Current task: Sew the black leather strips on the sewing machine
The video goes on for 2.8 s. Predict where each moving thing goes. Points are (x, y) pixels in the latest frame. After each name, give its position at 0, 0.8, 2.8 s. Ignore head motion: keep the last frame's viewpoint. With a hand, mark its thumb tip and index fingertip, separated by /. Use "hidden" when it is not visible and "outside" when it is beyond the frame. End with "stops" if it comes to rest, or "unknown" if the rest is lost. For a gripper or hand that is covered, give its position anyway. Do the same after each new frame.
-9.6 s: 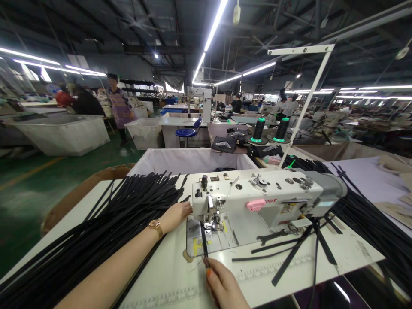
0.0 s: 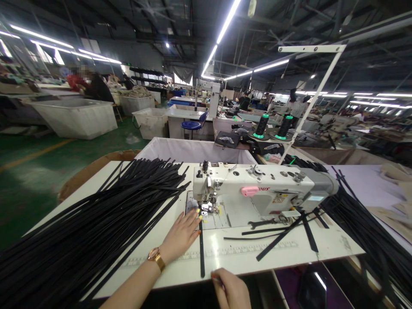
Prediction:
right hand: (217, 279)/(211, 282) (221, 250)/(216, 246) (220, 248)/(216, 248)

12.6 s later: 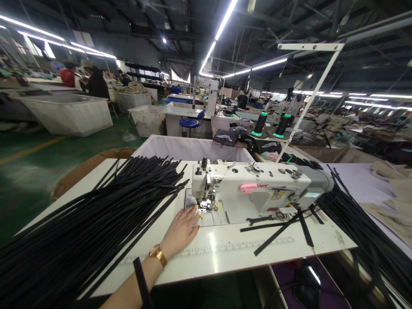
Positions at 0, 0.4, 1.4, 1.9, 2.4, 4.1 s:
black leather strip: hidden hidden (200, 243) (200, 241) (200, 244) (198, 219)
small thread snips: hidden hidden (210, 238) (210, 240) (210, 241) (202, 223)
left hand: (197, 226)/(201, 214) (187, 217)/(193, 210) (196, 222)/(200, 213) (196, 223)/(200, 213) (195, 223)/(200, 213) (185, 195)/(181, 197)

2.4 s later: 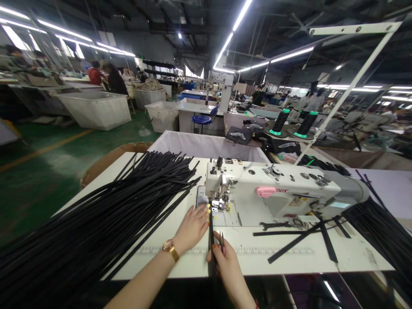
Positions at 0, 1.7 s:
black leather strip: (212, 245) (211, 219)
small thread snips: (222, 243) (215, 223)
left hand: (207, 222)/(212, 213) (198, 193)/(194, 194)
right hand: (214, 242)/(213, 232) (211, 226)/(206, 225)

